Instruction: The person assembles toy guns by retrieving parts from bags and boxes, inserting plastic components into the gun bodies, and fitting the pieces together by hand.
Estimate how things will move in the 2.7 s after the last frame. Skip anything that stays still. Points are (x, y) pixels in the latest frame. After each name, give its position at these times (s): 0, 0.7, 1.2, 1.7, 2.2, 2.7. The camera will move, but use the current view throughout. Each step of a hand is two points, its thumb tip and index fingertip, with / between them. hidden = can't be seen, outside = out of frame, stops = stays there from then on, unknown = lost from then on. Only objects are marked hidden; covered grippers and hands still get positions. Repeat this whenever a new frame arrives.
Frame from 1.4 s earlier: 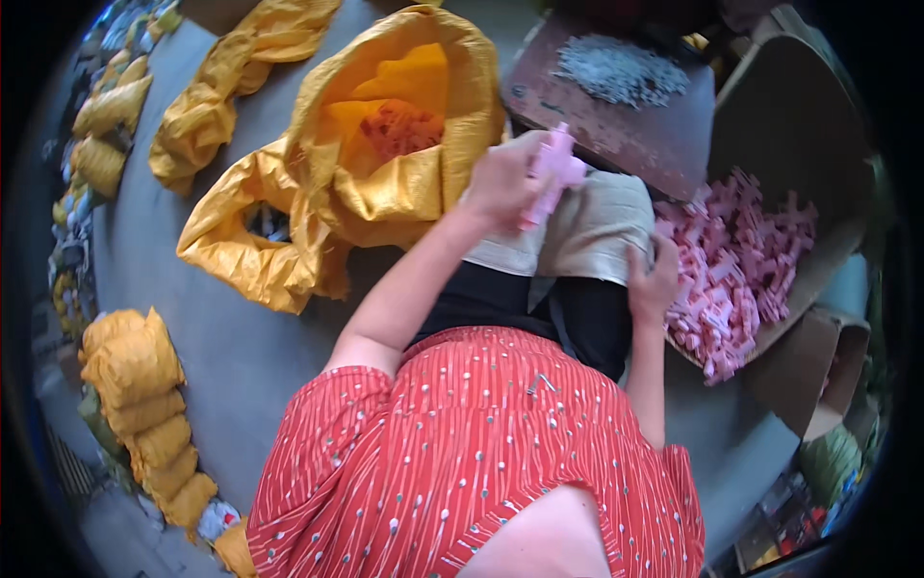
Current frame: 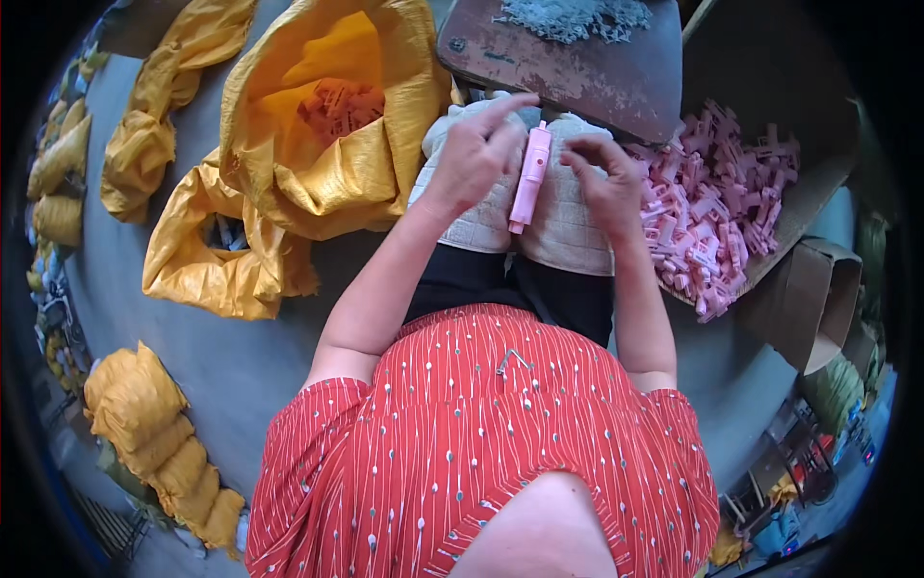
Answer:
pink plastic toy gun body: (531, 176) (534, 188) (537, 189) (541, 183) (563, 188) (539, 150)
left hand: (522, 130)/(532, 104) (545, 134)/(576, 110) (539, 132)/(576, 103) (543, 145)/(577, 125) (523, 132)/(545, 104) (503, 162)/(517, 114)
right hand: (569, 150)/(570, 140) (552, 178)/(555, 164) (540, 176)/(551, 169) (527, 185)/(539, 173) (593, 173)/(592, 161) (647, 242)/(664, 234)

